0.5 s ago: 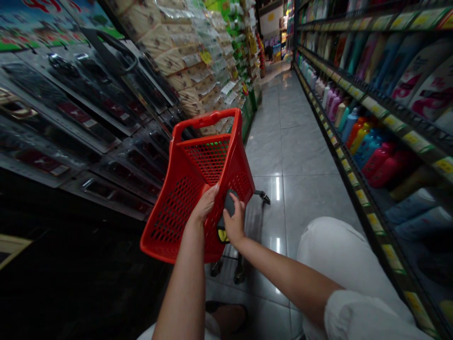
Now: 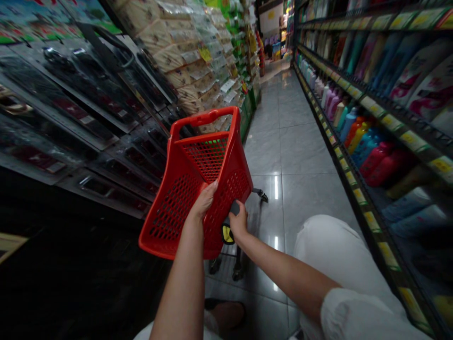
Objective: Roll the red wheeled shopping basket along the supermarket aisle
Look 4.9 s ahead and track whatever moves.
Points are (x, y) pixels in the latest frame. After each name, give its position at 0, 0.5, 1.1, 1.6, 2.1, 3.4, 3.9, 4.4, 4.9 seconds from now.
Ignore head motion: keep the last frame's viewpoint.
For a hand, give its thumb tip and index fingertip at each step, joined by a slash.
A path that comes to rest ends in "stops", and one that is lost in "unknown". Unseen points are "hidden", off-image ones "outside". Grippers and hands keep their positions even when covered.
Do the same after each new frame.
gray sponge with yellow-black tag: (233, 215) (239, 206) (246, 195) (249, 182) (253, 177) (255, 188) (249, 201) (246, 200) (246, 213)

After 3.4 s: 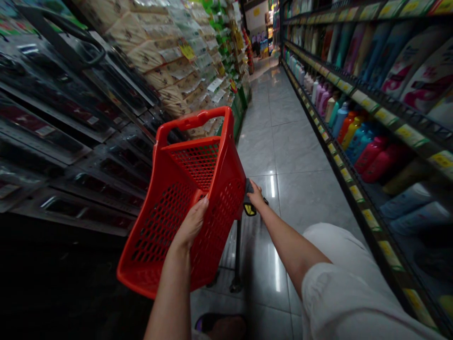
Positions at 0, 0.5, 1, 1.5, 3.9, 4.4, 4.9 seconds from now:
red wheeled shopping basket: hidden (190, 197) (190, 197) (191, 198) hidden (198, 176) (196, 178)
gray sponge with yellow-black tag: (249, 193) (244, 207) (241, 206) (241, 221) (236, 232) (236, 233) (232, 206)
right hand: (249, 195)/(250, 180) (244, 209)/(247, 196) (240, 208)/(245, 195) (238, 220)/(245, 207) (234, 233)/(235, 215) (235, 234)/(237, 218) (231, 207)/(233, 190)

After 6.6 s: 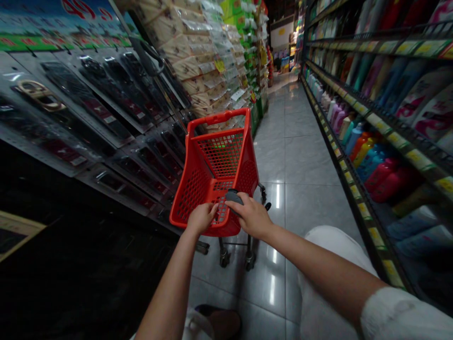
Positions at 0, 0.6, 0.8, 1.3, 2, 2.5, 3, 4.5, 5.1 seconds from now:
red wheeled shopping basket: (217, 174) (218, 173) (220, 171) (220, 168) (225, 164) stops
gray sponge with yellow-black tag: (234, 198) (234, 204) (243, 196) (255, 204) (250, 201) (250, 186) (254, 201) (261, 212) (270, 198)
left hand: (222, 204)/(222, 213) (222, 203)/(221, 212) (227, 197)/(226, 206) (236, 207)/(235, 207) (238, 203)/(234, 208) (234, 208)/(231, 216) (237, 208)/(234, 213) (233, 200)/(225, 209) (249, 193)/(237, 205)
right hand: (241, 213)/(225, 200) (244, 217)/(226, 208) (249, 209)/(234, 196) (253, 206)/(256, 186) (250, 204)/(250, 187) (249, 190)/(249, 175) (252, 202)/(252, 188) (260, 208)/(261, 198) (268, 199)/(272, 185)

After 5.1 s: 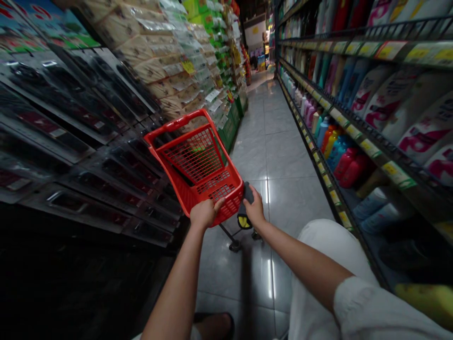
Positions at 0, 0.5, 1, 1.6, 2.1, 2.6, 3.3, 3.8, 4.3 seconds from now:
gray sponge with yellow-black tag: (247, 199) (247, 207) (244, 197) (236, 193) (249, 179) (257, 184) (257, 190) (255, 196) (260, 198)
right hand: (245, 201)/(248, 186) (245, 204)/(244, 192) (241, 199)/(245, 184) (241, 201)/(231, 188) (250, 191)/(241, 180) (254, 183)/(253, 171) (254, 188)/(256, 179) (254, 196)/(258, 188) (258, 192)/(256, 186)

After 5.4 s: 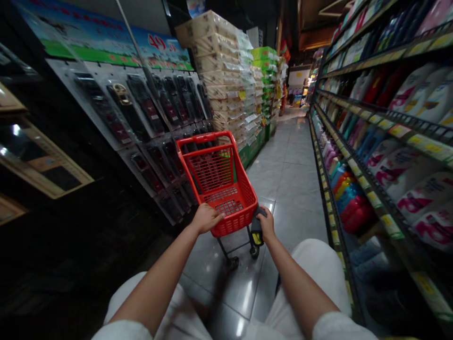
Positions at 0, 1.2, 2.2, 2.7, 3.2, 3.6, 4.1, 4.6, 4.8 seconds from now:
red wheeled shopping basket: (219, 184) (221, 180) (225, 176) stops
gray sponge with yellow-black tag: (259, 218) hidden hidden (246, 216) (255, 215) (249, 210) (259, 207) (264, 214) (253, 214)
left hand: (226, 213)/(217, 224) (234, 207)/(226, 216) (241, 201)/(234, 208) stops

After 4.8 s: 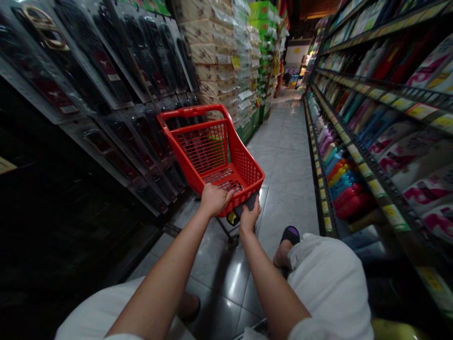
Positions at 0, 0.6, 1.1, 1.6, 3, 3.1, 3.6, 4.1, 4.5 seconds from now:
red wheeled shopping basket: (212, 161) (214, 162) (213, 162) (217, 166) (209, 162) (209, 162) (207, 162) (206, 162) (203, 160)
gray sponge with yellow-black tag: (246, 205) (254, 206) (250, 198) (254, 217) (265, 192) (262, 194) (261, 195) (260, 195) (261, 200)
left hand: (234, 190)/(224, 199) (233, 191)/(224, 200) (234, 190)/(224, 199) (246, 206)/(240, 207) (241, 189)/(230, 191) (242, 189)/(231, 190) (241, 191)/(231, 191) (244, 188)/(234, 189) (245, 186)/(235, 189)
right hand: (245, 207)/(257, 196) (254, 205)/(261, 193) (249, 197)/(262, 187) (256, 213)/(264, 203) (265, 193)/(270, 181) (261, 195)/(261, 184) (262, 195)/(258, 183) (262, 196)/(259, 184) (263, 194)/(265, 187)

